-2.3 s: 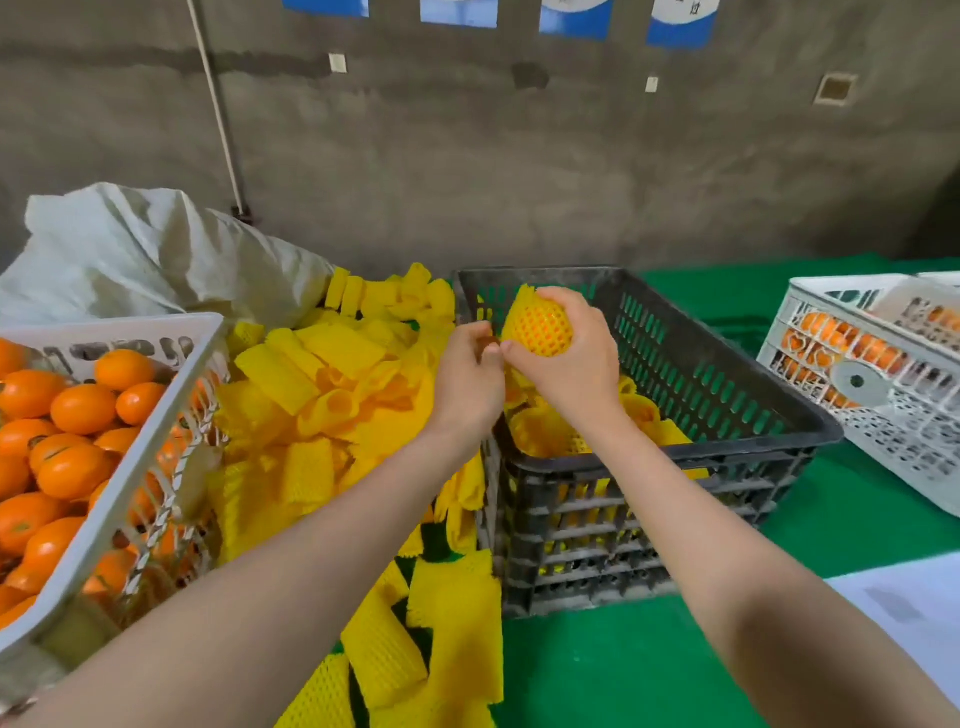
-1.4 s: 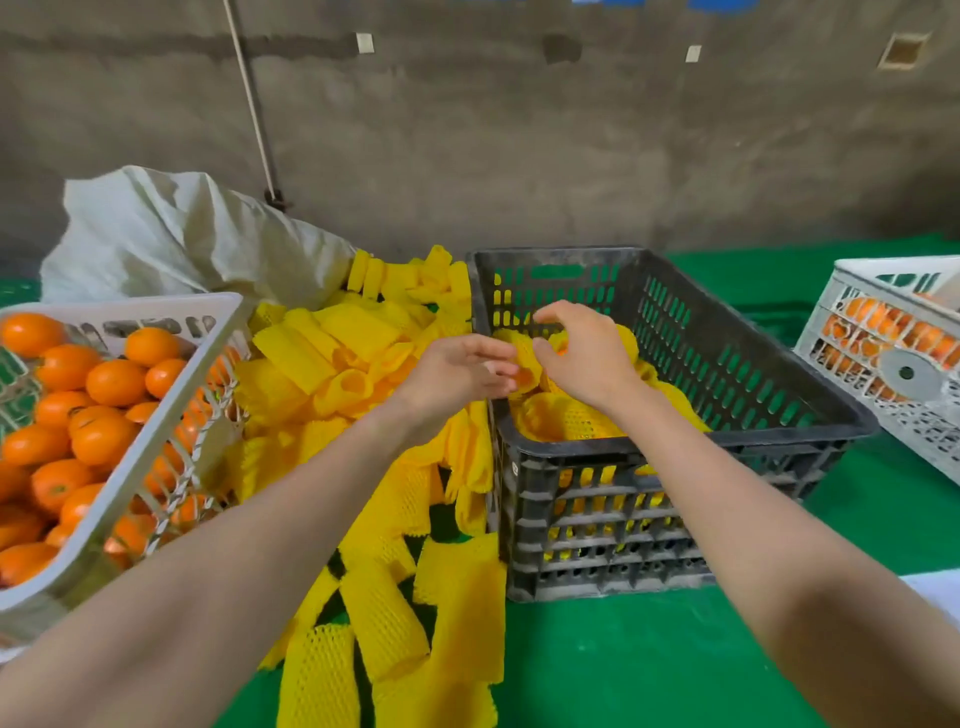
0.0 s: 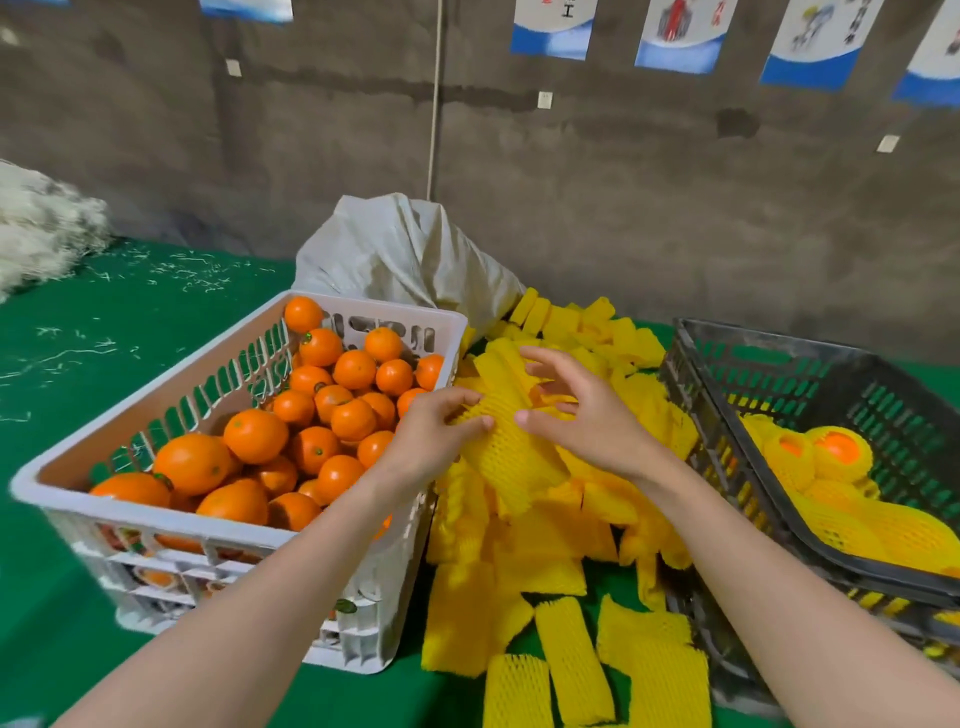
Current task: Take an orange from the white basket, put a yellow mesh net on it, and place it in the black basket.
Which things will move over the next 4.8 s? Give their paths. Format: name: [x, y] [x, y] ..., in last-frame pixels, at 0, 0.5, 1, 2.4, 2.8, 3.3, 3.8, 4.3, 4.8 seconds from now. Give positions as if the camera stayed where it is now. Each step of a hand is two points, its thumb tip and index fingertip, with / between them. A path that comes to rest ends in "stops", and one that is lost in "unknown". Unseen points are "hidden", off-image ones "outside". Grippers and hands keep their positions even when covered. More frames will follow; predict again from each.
orange: hidden hidden [353, 459] [511, 405] [530, 421] [528, 425] [532, 448] [546, 461] [550, 442]
yellow mesh net: [507, 425] [424, 401] [444, 425] [558, 438] [535, 433] [536, 431] [538, 465] [547, 463] [545, 450]
right hand: [514, 407]/[515, 351] [415, 375]/[408, 346] [434, 403]/[447, 382] [574, 404]/[561, 408] [582, 359]/[581, 396] [556, 373]/[572, 412] [546, 383]/[531, 397] [553, 406]/[527, 420] [573, 396]/[555, 409]

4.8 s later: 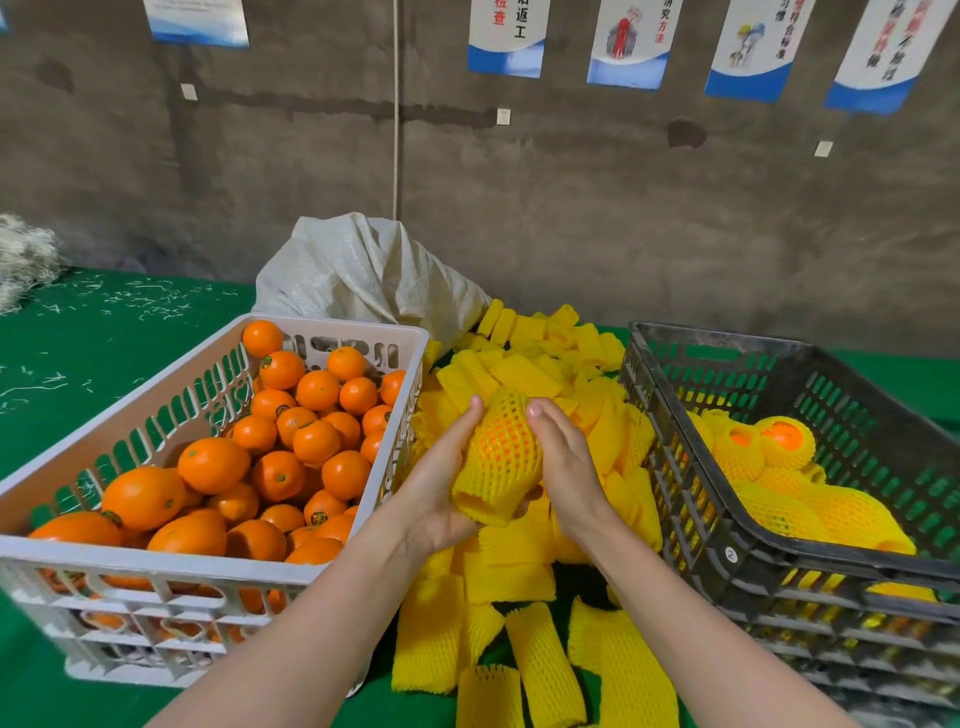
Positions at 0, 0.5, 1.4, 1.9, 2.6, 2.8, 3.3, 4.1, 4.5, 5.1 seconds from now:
orange: [502, 450] [509, 456] [518, 445] [565, 430] [838, 409] [857, 440] [854, 453] [849, 472] stops
yellow mesh net: [498, 458] [506, 462] [518, 445] [565, 427] [835, 408] [852, 438] [850, 451] [847, 472] stops
left hand: [489, 398]/[532, 434] [505, 411]/[536, 443] [507, 396]/[481, 405] [556, 382]/[550, 402] [811, 481]/[803, 430] [818, 514]/[795, 478] [819, 496]/[790, 476] [656, 486]/[659, 473] [356, 416]/[366, 407] [320, 466]/[318, 413]
right hand: [521, 404]/[506, 417] [535, 394]/[547, 426] [509, 451]/[527, 419] [540, 446]/[580, 377] [804, 424]/[841, 382] [841, 454]/[861, 419] [809, 467]/[824, 430] [675, 391]/[673, 368] [477, 440]/[470, 413] [380, 447]/[377, 413]

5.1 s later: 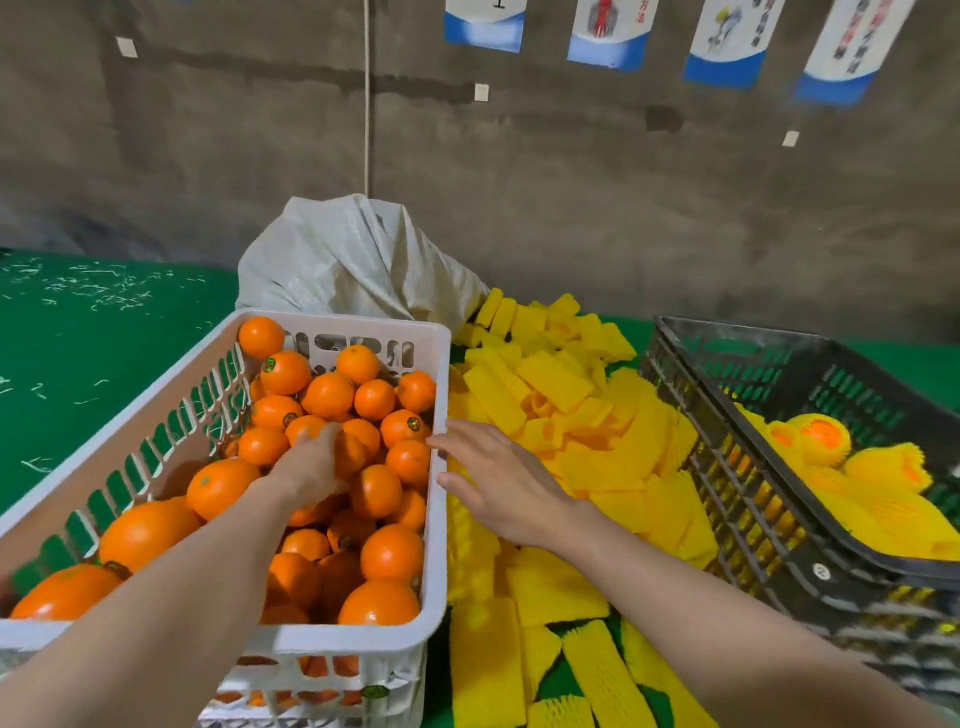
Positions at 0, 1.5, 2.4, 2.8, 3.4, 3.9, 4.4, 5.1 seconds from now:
orange: [339, 455] [572, 413] [625, 482] [626, 504] [642, 515] [660, 518] [673, 512] [674, 498]
yellow mesh net: hidden [630, 539] [676, 562] [651, 542] [659, 519] [667, 522] [677, 514] [670, 511]
left hand: [346, 484]/[337, 423] [587, 413]/[575, 385] [666, 501]/[625, 437] [619, 468]/[622, 473] [614, 449]/[615, 458] [622, 438]/[616, 498] [638, 438]/[659, 488] [657, 439]/[688, 462]
right hand: [437, 469]/[427, 428] [613, 472]/[601, 435] [678, 459]/[667, 462] [637, 417]/[676, 474] [681, 439]/[618, 474] [673, 451]/[614, 464] [698, 462]/[648, 455] [703, 435]/[706, 472]

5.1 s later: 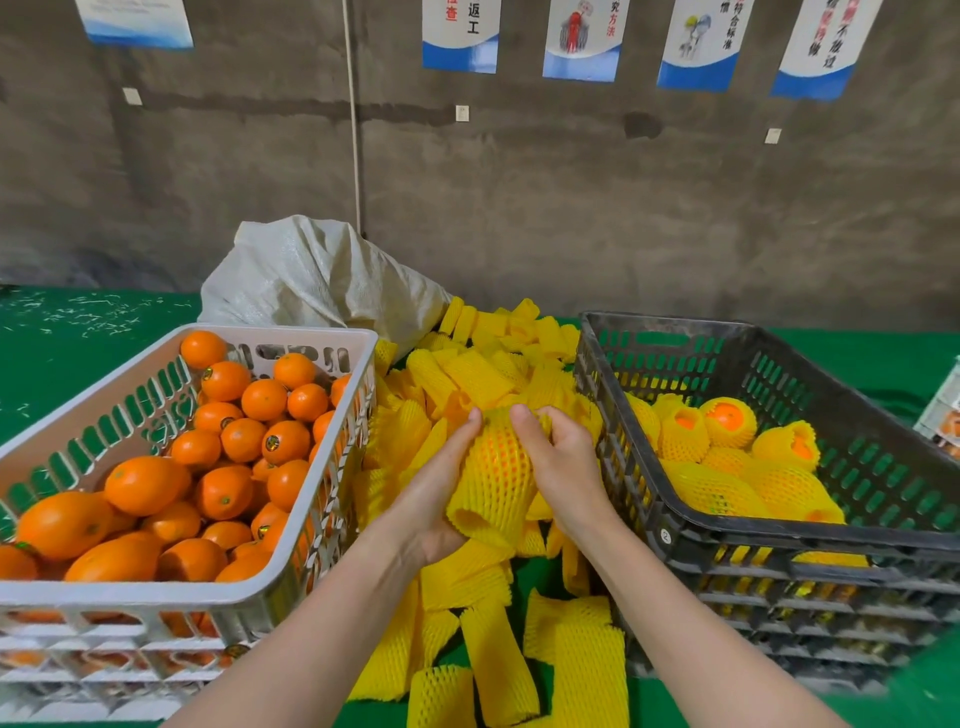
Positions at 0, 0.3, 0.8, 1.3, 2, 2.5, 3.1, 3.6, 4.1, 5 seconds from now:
orange: [498, 467] [501, 468] [531, 428] [705, 347] hidden hidden hidden hidden hidden hidden
yellow mesh net: [494, 479] [499, 477] [529, 428] [701, 345] [626, 385] hidden hidden hidden hidden hidden
orange: hidden hidden hidden hidden hidden hidden hidden hidden [283, 377] [409, 410]
yellow mesh net: hidden hidden hidden hidden hidden hidden [523, 420] [407, 426] [419, 439] [459, 457]
left hand: [487, 415]/[525, 436] [495, 412]/[536, 438] [517, 369]/[506, 383] [677, 413]/[673, 384] [689, 441]/[687, 399] [554, 417]/[567, 398] [229, 439]/[247, 421] unknown
right hand: [513, 407]/[525, 442] [517, 401]/[520, 432] [504, 450]/[527, 384] [680, 366]/[701, 327] [630, 365]/[636, 356] [544, 386]/[546, 384] [526, 398]/[538, 400] [419, 398]/[424, 386] [443, 402]/[432, 393] [469, 403]/[453, 395]

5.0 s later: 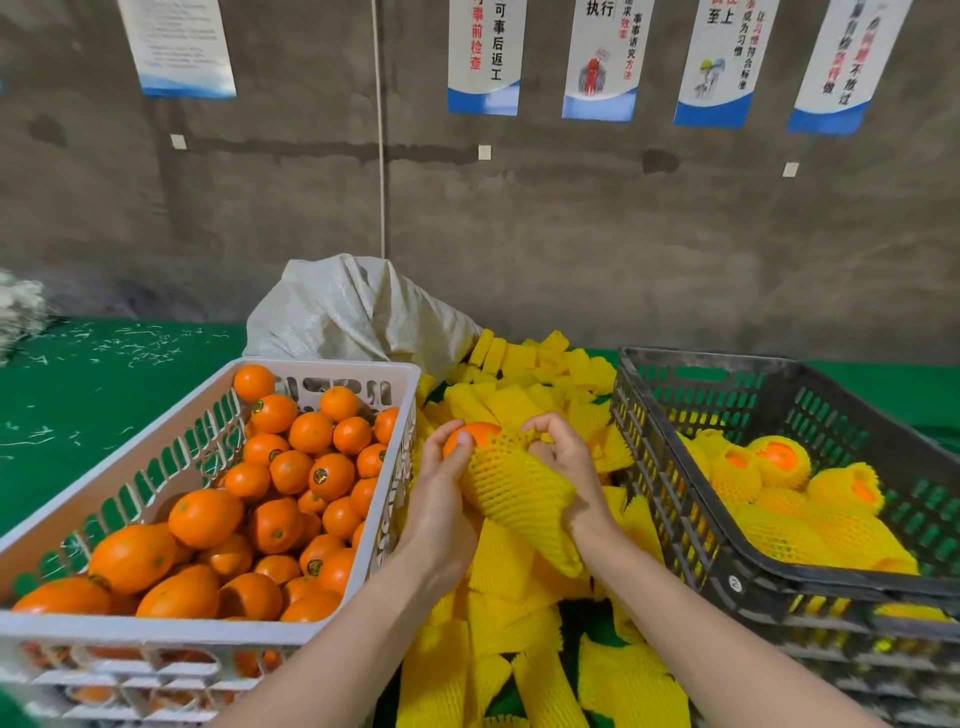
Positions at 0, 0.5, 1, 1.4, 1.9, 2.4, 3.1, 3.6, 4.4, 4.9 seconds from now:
orange: [475, 449] [488, 454] [501, 474] [503, 465] [516, 479] [522, 478] [526, 486] [589, 455] [731, 403] [665, 437]
yellow mesh net: [525, 497] [492, 505] [516, 477] [505, 469] [519, 480] [520, 480] [524, 483] [588, 455] [728, 401] [662, 433]
left hand: [472, 427]/[474, 415] [464, 422]/[506, 437] [472, 418]/[508, 424] [456, 417]/[468, 421] [462, 420]/[462, 482] [468, 432]/[481, 482] [519, 449]/[537, 462] [528, 396]/[569, 422] [740, 498]/[739, 483] [735, 498]/[742, 459]
right hand: [531, 442]/[517, 434] [497, 436]/[512, 462] [530, 410]/[525, 439] [558, 405]/[515, 434] [538, 421]/[498, 447] [534, 430]/[510, 440] [546, 467]/[546, 418] [550, 462]/[574, 405] [710, 422]/[724, 385] [677, 435]/[670, 433]

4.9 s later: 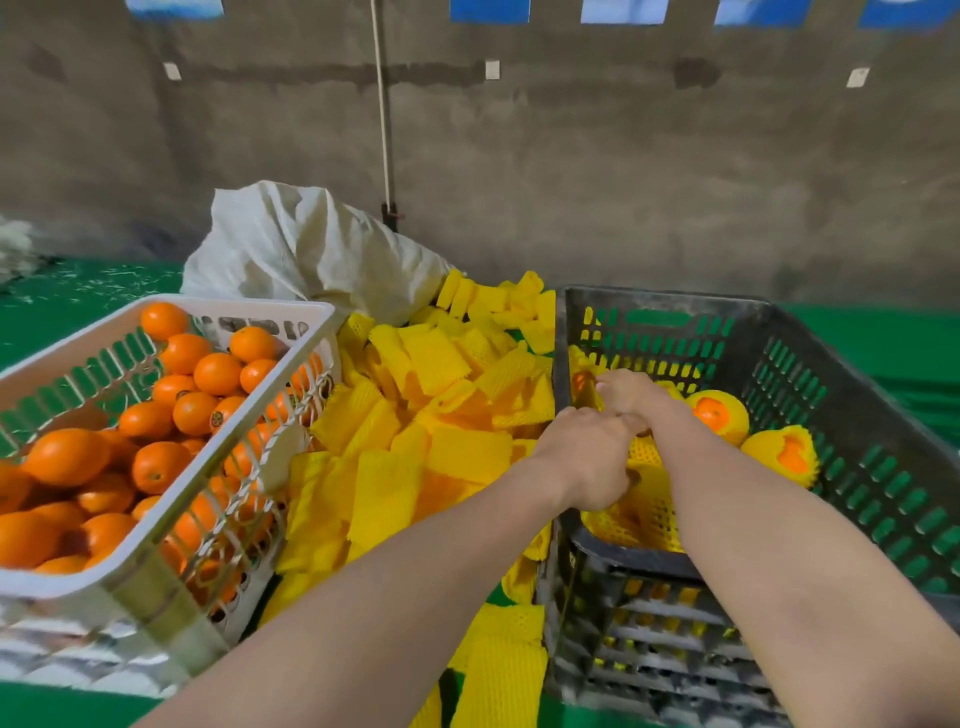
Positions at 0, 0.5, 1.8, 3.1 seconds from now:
orange: [591, 389] [578, 409] hidden hidden
yellow mesh net: [588, 384] [578, 409] hidden hidden
orange: hidden hidden [106, 467] [234, 422]
yellow mesh net: hidden hidden [260, 477] [299, 477]
left hand: [618, 461]/[640, 417] [471, 425]/[466, 411] [113, 464]/[152, 438] [230, 452]/[284, 371]
right hand: [601, 387]/[600, 384] [417, 341]/[413, 336] [271, 426]/[267, 435] [333, 389]/[308, 393]

